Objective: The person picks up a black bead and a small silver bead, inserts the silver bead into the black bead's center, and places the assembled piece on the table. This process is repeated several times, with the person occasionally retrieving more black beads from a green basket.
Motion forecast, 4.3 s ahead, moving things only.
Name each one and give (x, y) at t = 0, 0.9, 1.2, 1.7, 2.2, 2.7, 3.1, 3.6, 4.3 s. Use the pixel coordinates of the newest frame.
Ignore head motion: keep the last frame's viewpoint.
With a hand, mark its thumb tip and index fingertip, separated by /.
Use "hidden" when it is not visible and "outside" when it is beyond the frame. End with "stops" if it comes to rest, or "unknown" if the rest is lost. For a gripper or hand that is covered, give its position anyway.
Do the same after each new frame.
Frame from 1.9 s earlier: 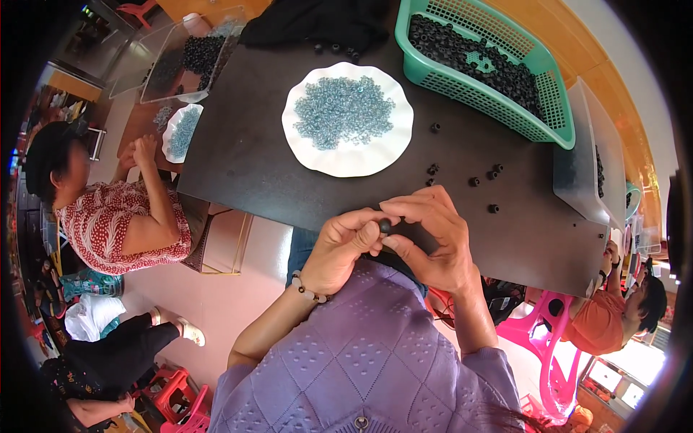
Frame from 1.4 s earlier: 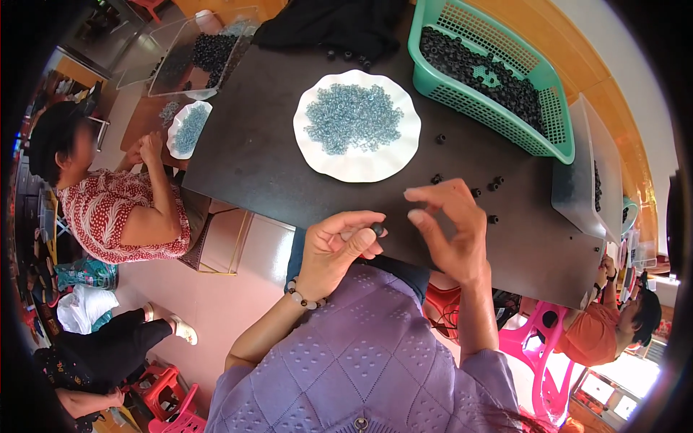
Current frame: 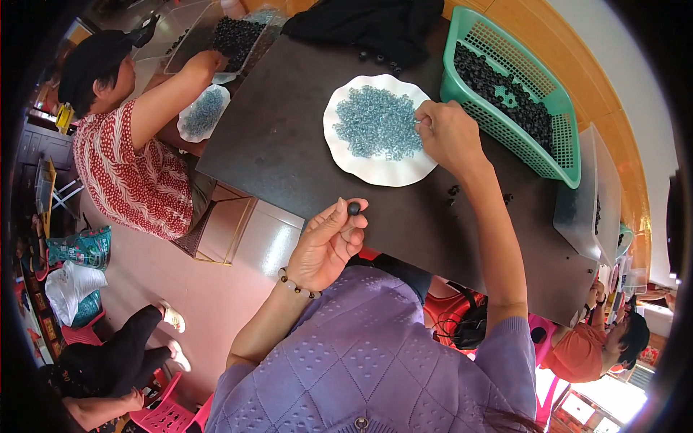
round black bead: (354, 208) (371, 198) (376, 203) (391, 120) (395, 130) (403, 165) (416, 192) (420, 199) (417, 201)
small silver bead: hidden (413, 114) (426, 114) (415, 113) (414, 118) (422, 160) (424, 191) (438, 195) (441, 208)
left hand: (338, 203)/(360, 203) (354, 195)/(371, 191) (364, 192)/(382, 191) (410, 128)/(401, 117) (409, 139)/(404, 121) (407, 178)/(406, 153) (417, 200)/(417, 178) (424, 207)/(427, 189) (401, 197)/(421, 198)
right hand: (426, 125)/(425, 119) (422, 119)/(421, 118) (429, 112)/(422, 118) (422, 110)/(413, 108) (420, 113)/(412, 114) (430, 162)/(427, 156) (435, 192)/(434, 185) (447, 194)/(441, 191) (451, 208)/(449, 205)

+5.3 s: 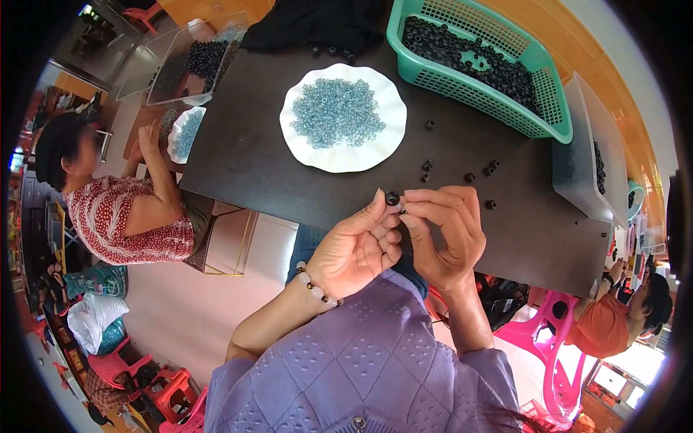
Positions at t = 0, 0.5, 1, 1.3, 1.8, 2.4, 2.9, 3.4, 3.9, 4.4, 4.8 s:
round black bead: (392, 198) (395, 204) (379, 254) (384, 249) (384, 222) (388, 223) (386, 221) (381, 213) (391, 218) stops
small silver bead: (402, 211) (397, 210) (389, 237) (385, 252) (385, 223) (390, 226) (388, 223) (383, 214) (393, 221) stops
small black plug: (424, 178) (424, 178) (424, 178) (424, 178) (424, 178) (423, 176) (421, 175) (431, 176) (428, 217) (427, 214) (430, 205)
left hand: (373, 192)/(391, 206) (380, 198)/(391, 215) (361, 240)/(371, 253) (373, 246)/(392, 239) (374, 230)/(388, 213) (382, 229)/(390, 215) (377, 227)/(390, 215) (371, 217)/(386, 203) (380, 224)/(395, 209) stops
right hand: (411, 211)/(415, 208) (409, 211)/(411, 206) (397, 261)/(388, 247) (411, 249)/(400, 226) (458, 197)/(458, 188) (426, 184)/(434, 177) (420, 182)/(428, 169) (434, 178)/(429, 171) (433, 214)/(429, 209) (431, 221)/(420, 207) (437, 206)/(432, 201)

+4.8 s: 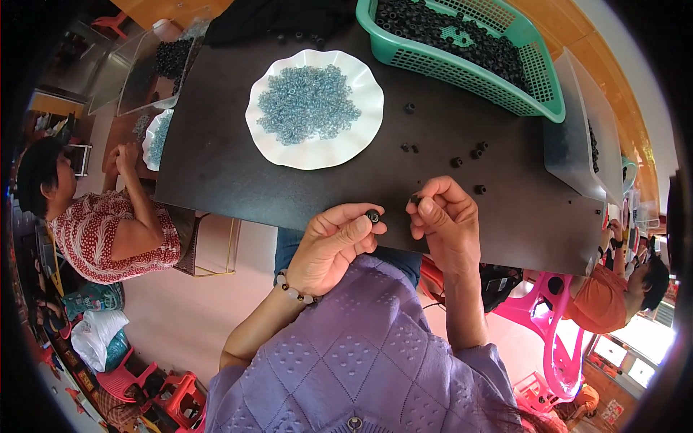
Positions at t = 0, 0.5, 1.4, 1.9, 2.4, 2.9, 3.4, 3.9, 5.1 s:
round black bead: (372, 215) (375, 220) (380, 228) (380, 236) (383, 242) (388, 261) (391, 275) (395, 285) (395, 225)
small black plug: (415, 200) (410, 209) (387, 234) (386, 243) (389, 248) (394, 268) (397, 280) (401, 288) hidden
right hand: (423, 199)/(416, 194) (417, 210)/(412, 200) (392, 238)/(398, 228) (390, 244)/(396, 236) (400, 242)/(389, 232) (404, 262)/(377, 250) (406, 275)/(383, 267) (409, 286)/(390, 281) (414, 222)/(394, 216)

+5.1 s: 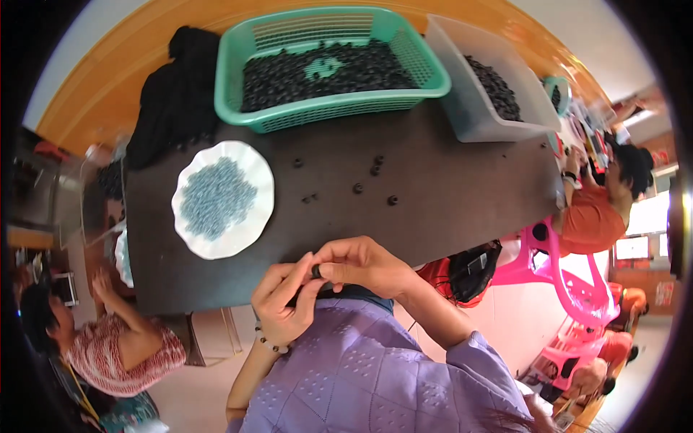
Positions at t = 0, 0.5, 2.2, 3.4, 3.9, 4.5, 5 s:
round black bead: (298, 163) (298, 163) hidden (297, 266) (286, 259) (293, 259) (292, 259)
left hand: (319, 279)/(317, 258) (306, 263)/(310, 256) (310, 265)/(315, 256) (277, 271)/(295, 268) (268, 267)/(281, 258) (271, 269)/(286, 264) (269, 270)/(286, 264)
right hand: (330, 263)/(316, 263) (520, 92)/(521, 87) (313, 161)/(307, 150) (330, 217)/(326, 206) (293, 191)/(288, 187) (251, 215)/(250, 213) (245, 210)/(248, 204)

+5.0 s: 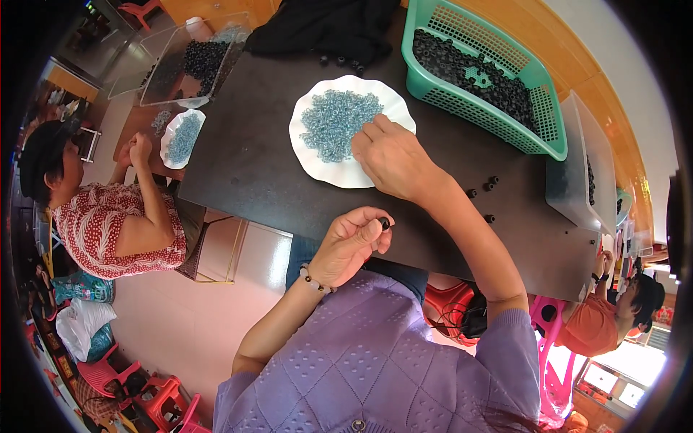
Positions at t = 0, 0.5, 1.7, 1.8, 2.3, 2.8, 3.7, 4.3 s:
round black bead: (383, 223) (384, 223) (379, 210) (382, 212) (385, 218) (389, 217) (392, 218) (386, 211)
left hand: (373, 222)/(387, 225) (373, 222)/(387, 225) (365, 211)/(382, 206) (368, 214)/(384, 207) (373, 220)/(387, 212) (378, 217)/(386, 224) (380, 222)/(392, 220) (373, 208)/(390, 208)
right hand: (364, 154)/(369, 151) (377, 151)/(374, 148) (395, 212)/(397, 213) (396, 213)/(397, 214) (396, 218)/(397, 217) (399, 208)/(397, 215) (397, 217)/(393, 205) (477, 204)/(477, 197)

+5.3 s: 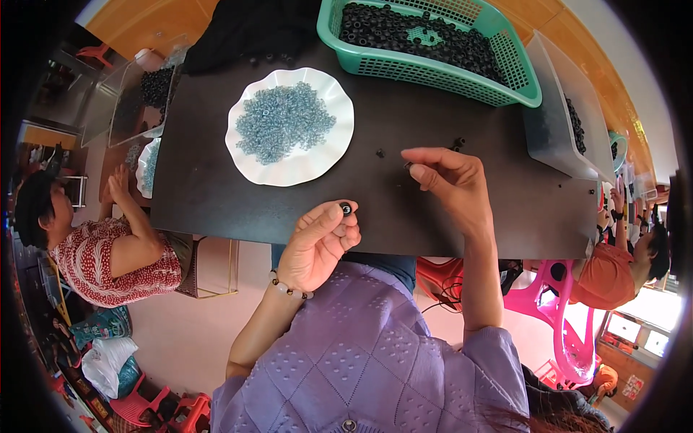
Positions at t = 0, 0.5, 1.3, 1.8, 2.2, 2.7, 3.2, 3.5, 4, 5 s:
round black bead: (344, 208) (360, 202) (366, 221) (370, 239) (369, 249) (373, 270) (383, 324) (382, 284) (374, 269) (382, 256)
small silver bead: (346, 210) (362, 203) hidden hidden hidden hidden hidden hidden hidden hidden
small black plug: (408, 166) (393, 185) (374, 223) (379, 238) (379, 251) (380, 270) (385, 279) (388, 285) (381, 270) (390, 258)
left hand: (329, 207)/(348, 205) (343, 202)/(363, 201) (347, 220)/(364, 216) (360, 240)/(369, 230) (355, 255)/(365, 250) (367, 277)/(368, 266) (381, 329)/(376, 312) (379, 296)/(374, 288) (370, 275)/(369, 270) (373, 263)/(379, 257)
right hand: (414, 168)/(408, 155) (399, 189)/(397, 173) (378, 230)/(380, 213) (379, 253)/(360, 218) (382, 267)/(359, 236) (380, 288)/(362, 257) (381, 327)/(369, 309) (385, 299)/(369, 270) (384, 284)/(363, 253) (391, 262)/(373, 248)

